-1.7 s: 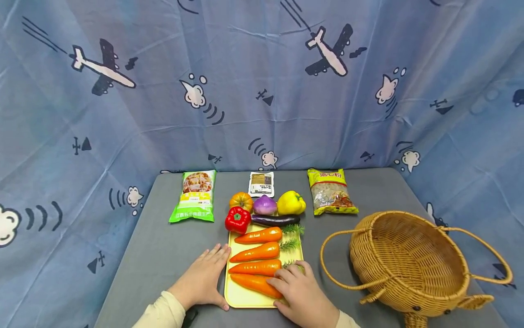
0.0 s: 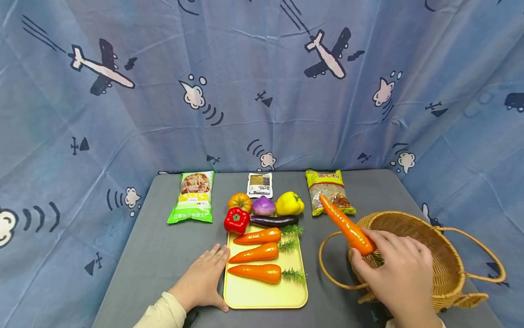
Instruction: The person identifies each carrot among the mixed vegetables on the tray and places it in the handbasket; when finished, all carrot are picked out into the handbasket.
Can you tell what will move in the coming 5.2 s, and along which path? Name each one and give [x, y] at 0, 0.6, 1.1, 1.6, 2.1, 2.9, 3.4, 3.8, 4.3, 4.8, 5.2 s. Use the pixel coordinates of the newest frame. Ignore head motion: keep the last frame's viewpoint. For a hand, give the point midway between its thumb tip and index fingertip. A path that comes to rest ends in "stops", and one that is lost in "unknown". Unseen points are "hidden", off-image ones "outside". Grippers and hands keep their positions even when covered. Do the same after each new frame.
orange carrot with green top: [349, 227] [401, 235] [404, 244] [397, 257] [395, 263] [391, 271] stops
right hand: [368, 240] [419, 249] [421, 262] [417, 268] [407, 270] [400, 240] [349, 239] [308, 256] [278, 276] stops

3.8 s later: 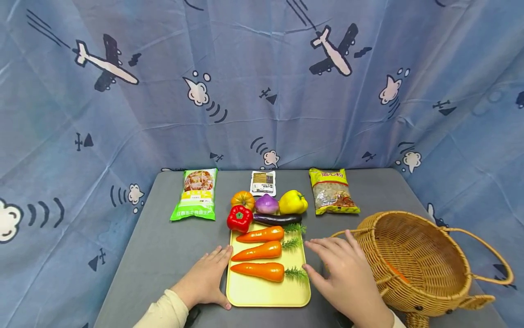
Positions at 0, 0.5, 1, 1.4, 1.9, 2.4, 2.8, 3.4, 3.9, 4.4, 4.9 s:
orange carrot with green top: [260, 271] [260, 271] [259, 271] [260, 274] [260, 275] [261, 274] [263, 275] [268, 270] [280, 262] [308, 245] [354, 230]
right hand: [312, 256] [281, 275] [280, 276] [279, 278] [280, 280] [281, 280] [282, 280] [287, 275] [301, 270] [328, 255] [373, 243]

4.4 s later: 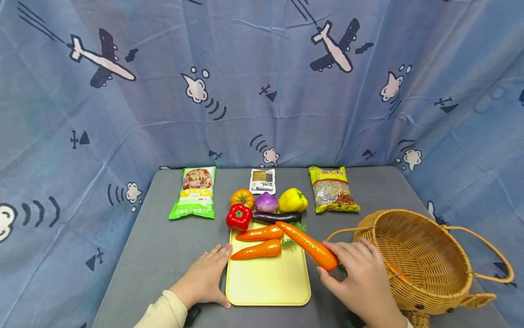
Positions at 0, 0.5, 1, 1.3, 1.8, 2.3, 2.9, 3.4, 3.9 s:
orange carrot with green top: [309, 245] [356, 230] [407, 235] [412, 242] [413, 253] [407, 257] [404, 267] stops
right hand: [329, 254] [374, 242] [425, 250] [431, 257] [434, 268] [428, 267] [428, 252] [406, 253] [344, 255]

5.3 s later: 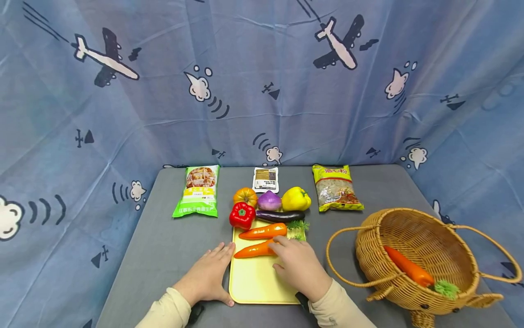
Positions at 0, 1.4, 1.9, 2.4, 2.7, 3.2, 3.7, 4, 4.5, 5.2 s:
orange carrot with green top: [259, 250] [263, 265] [265, 267] [267, 262] [274, 258] [299, 245] [323, 238] [345, 232] [378, 224] [413, 235]
right hand: [279, 256] [283, 262] [285, 267] [288, 264] [294, 261] [315, 250] [339, 242] [357, 239] [394, 233] [437, 244]

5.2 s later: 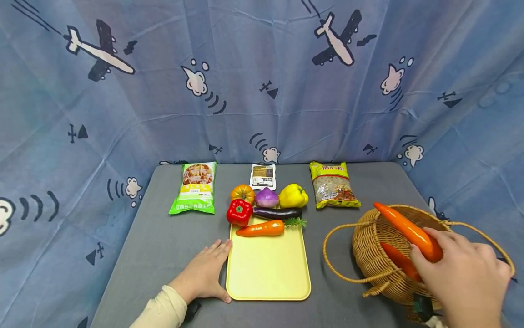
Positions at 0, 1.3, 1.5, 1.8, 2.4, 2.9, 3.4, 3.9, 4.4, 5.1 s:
orange carrot with green top: [409, 231] [409, 260] [408, 260] [408, 260] [407, 260] [410, 270] stops
right hand: [433, 241] [420, 265] [419, 264] [417, 263] [416, 262] [420, 239] [392, 227] [341, 227] [295, 236] [276, 237]

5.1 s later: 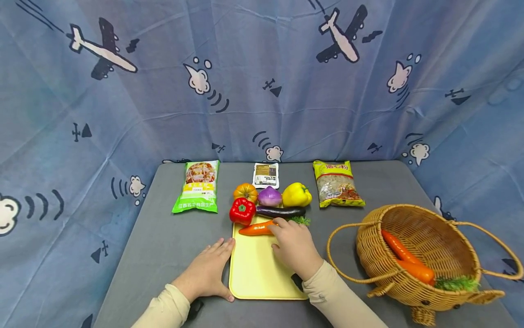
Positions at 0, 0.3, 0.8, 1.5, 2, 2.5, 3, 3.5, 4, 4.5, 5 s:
orange carrot with green top: [263, 229] [262, 229] [263, 235] [264, 238] [261, 239] [278, 239] [315, 233] [366, 224] [412, 228] [416, 241] hidden
right hand: [279, 237] [276, 235] [280, 235] [281, 239] [279, 241] [298, 243] [333, 237] [385, 231] [437, 240] [440, 251] unknown

